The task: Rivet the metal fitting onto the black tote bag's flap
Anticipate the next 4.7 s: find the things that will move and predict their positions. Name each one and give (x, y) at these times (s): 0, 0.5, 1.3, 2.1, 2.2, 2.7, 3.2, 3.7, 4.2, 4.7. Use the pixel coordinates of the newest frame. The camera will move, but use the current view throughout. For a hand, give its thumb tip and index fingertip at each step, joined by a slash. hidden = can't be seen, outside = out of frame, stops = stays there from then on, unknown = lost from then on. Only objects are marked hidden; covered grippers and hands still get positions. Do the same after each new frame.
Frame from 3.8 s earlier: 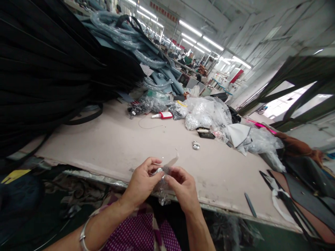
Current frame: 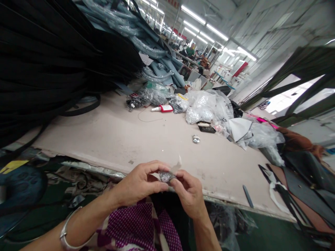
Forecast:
small metal fitting wrapped in plastic and white tape: (166, 177) (166, 180) (162, 178) (162, 187) (162, 186) (160, 186) (159, 184) (161, 168) (164, 153) (153, 119)
left hand: (168, 186)/(173, 177) (165, 181)/(170, 179) (166, 174)/(166, 168) (162, 191)/(166, 185) (162, 189)/(164, 186) (161, 184)/(160, 186) (165, 178)/(163, 178) (155, 162)/(155, 161) (130, 146)/(133, 142) (128, 149)/(135, 145)
right hand: (172, 179)/(168, 178) (184, 175)/(177, 170) (172, 187)/(166, 186) (171, 186)/(165, 188) (170, 186)/(164, 187) (166, 190)/(162, 184) (161, 192)/(161, 178) (166, 175)/(160, 168) (163, 154)/(163, 162) (155, 121)/(154, 119)

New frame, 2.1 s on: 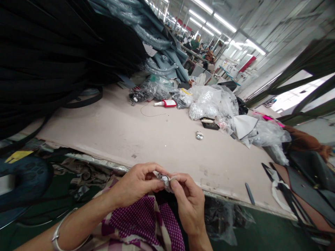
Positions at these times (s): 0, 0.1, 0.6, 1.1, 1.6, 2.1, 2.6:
small metal fitting wrapped in plastic and white tape: (165, 181) (165, 181) (163, 180) (163, 179) (164, 163) (167, 148) (157, 114)
left hand: (166, 186)/(169, 180) (165, 183)/(167, 181) (164, 179)/(164, 181) (169, 173)/(166, 173) (159, 157)/(158, 156) (133, 140)/(136, 136) (131, 143)/(138, 139)
right hand: (174, 181)/(169, 183) (173, 181)/(168, 182) (170, 185)/(166, 179) (164, 186)/(164, 173) (169, 170)/(164, 163) (166, 149)/(166, 157) (158, 115)/(157, 114)

